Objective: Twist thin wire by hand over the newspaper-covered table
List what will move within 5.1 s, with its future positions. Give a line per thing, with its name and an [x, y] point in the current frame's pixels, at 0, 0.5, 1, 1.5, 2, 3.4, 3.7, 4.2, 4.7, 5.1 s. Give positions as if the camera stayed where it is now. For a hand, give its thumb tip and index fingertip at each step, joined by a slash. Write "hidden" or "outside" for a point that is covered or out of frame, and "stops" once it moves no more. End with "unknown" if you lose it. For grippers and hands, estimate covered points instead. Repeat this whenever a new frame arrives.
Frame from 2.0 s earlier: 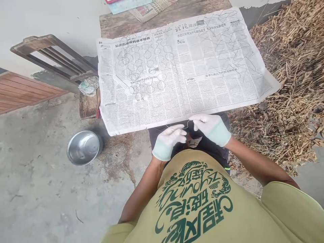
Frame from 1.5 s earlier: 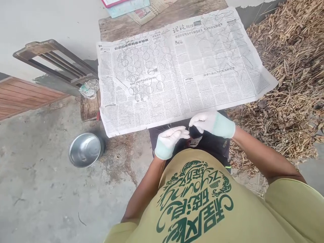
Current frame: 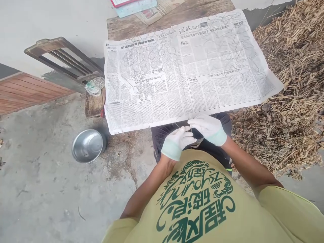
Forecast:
thin metal wire: [187, 128] [188, 130] [192, 128] [192, 128] [197, 130] [199, 133] [200, 137] stops
left hand: [186, 126]/[189, 129] [195, 129]/[195, 136] [195, 128]/[189, 138] [195, 130]/[194, 139] [199, 132]/[197, 141] [193, 126]/[195, 127] [193, 127]/[188, 135] [193, 131]/[186, 140] [190, 130]/[182, 140] [190, 130]/[182, 140]
right hand: [193, 125]/[185, 125] [193, 127]/[193, 134] [194, 131]/[191, 133] [201, 129]/[193, 133] [203, 123]/[201, 131] [201, 124]/[207, 138] [201, 128]/[209, 141] [199, 134]/[208, 144] [204, 126]/[207, 139] [204, 125]/[208, 139]

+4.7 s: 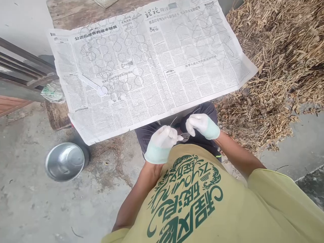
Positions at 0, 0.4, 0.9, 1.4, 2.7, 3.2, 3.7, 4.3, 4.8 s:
thin metal wire: [184, 133] [184, 133] [183, 133] [184, 133] [186, 130] [183, 122] [183, 122] [182, 122] [183, 120]
left hand: [173, 126]/[166, 138] [172, 126]/[166, 137] [171, 125]/[166, 137] [175, 130]/[170, 141] [177, 120]/[170, 130] [166, 116]/[174, 118] [177, 126]/[178, 128] [173, 124]/[174, 125] [172, 124]/[173, 124]
right hand: [186, 119]/[192, 132] [187, 119]/[193, 132] [186, 124]/[195, 135] [184, 132]/[196, 138] [186, 130]/[191, 135] [193, 123]/[195, 131] [193, 121]/[193, 129] [192, 123]/[192, 130] [194, 119]/[195, 127]

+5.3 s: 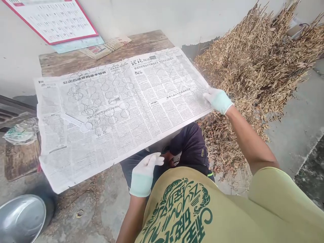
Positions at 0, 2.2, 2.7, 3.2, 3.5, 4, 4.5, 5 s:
thin metal wire: hidden [138, 135] [153, 146] [160, 140] [159, 142] [165, 148] [166, 151] [160, 151]
left hand: [156, 153]/[159, 153] [138, 134]/[135, 140] [143, 147]/[143, 151] [155, 144]/[157, 141] [156, 142]/[157, 148] [159, 149]/[163, 151] [164, 154]/[166, 154] [157, 155]/[159, 156]
right hand: [204, 96]/[206, 103] [174, 127]/[171, 124] [159, 132]/[161, 142] [162, 131]/[159, 135] [159, 137]/[162, 144] [165, 129]/[168, 139] [163, 134]/[166, 144] [161, 135]/[160, 142]

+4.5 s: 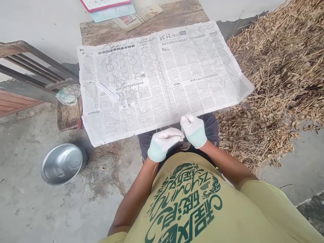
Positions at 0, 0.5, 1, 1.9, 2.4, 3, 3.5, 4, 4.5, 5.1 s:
thin metal wire: [182, 134] [177, 133] [176, 133] [174, 133] [170, 131] [172, 133] [179, 141] [180, 138] stops
left hand: [181, 137]/[182, 136] [174, 136]/[175, 137] [168, 132]/[171, 134] [181, 140]/[181, 143] [175, 139]/[177, 147] [178, 143]/[180, 152] [184, 150]/[185, 157] [184, 140]/[186, 144] [185, 140]/[185, 143] [181, 138]/[183, 142]
right hand: [182, 117]/[183, 127] [181, 118]/[179, 124] [178, 122]/[176, 126] [179, 125]/[178, 133] [178, 138]/[176, 140] [178, 137]/[179, 139] [181, 120]/[178, 129] [180, 131]/[176, 128] [182, 124]/[183, 133] [183, 119]/[181, 128]

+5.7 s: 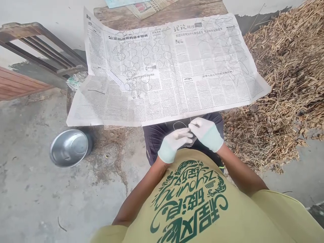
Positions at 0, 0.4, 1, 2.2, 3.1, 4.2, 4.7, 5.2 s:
thin metal wire: [183, 125] [187, 126] [189, 127] [185, 123] [187, 125] [190, 120] [187, 125] [188, 126]
left hand: [191, 139]/[190, 132] [178, 124]/[184, 133] [184, 126]/[184, 125] [173, 132]/[169, 140] [177, 136]/[176, 137] [174, 125]/[177, 122] [174, 125]/[178, 130] [171, 121]/[175, 131]
right hand: [191, 124]/[190, 130] [193, 125]/[192, 131] [194, 125]/[195, 131] [193, 117]/[196, 122] [194, 117]/[197, 122] [200, 114]/[202, 118] [195, 118]/[195, 123] [189, 121]/[192, 125]

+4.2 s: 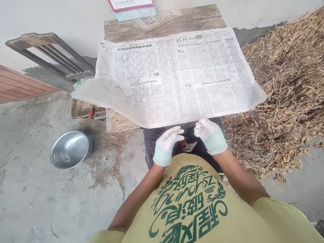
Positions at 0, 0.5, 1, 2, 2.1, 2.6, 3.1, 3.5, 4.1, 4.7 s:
thin metal wire: [189, 124] [187, 129] [187, 130] [187, 132] [187, 132] [184, 133] [183, 142] [183, 140] [183, 132] [184, 134]
left hand: [173, 129]/[177, 126] [174, 129]/[178, 134] [171, 126]/[175, 135] [172, 127]/[181, 132] [172, 127]/[181, 132] [178, 131]/[172, 144] [184, 140]/[171, 149] [181, 137]/[174, 153] [177, 129]/[176, 147] [178, 130]/[181, 149]
right hand: [199, 119]/[201, 123] [194, 123]/[194, 128] [188, 125]/[191, 130] [192, 127]/[194, 132] [192, 127]/[194, 132] [191, 130]/[192, 134] [184, 141]/[182, 139] [184, 136]/[185, 137] [190, 140]/[185, 141] [185, 144]/[184, 151]

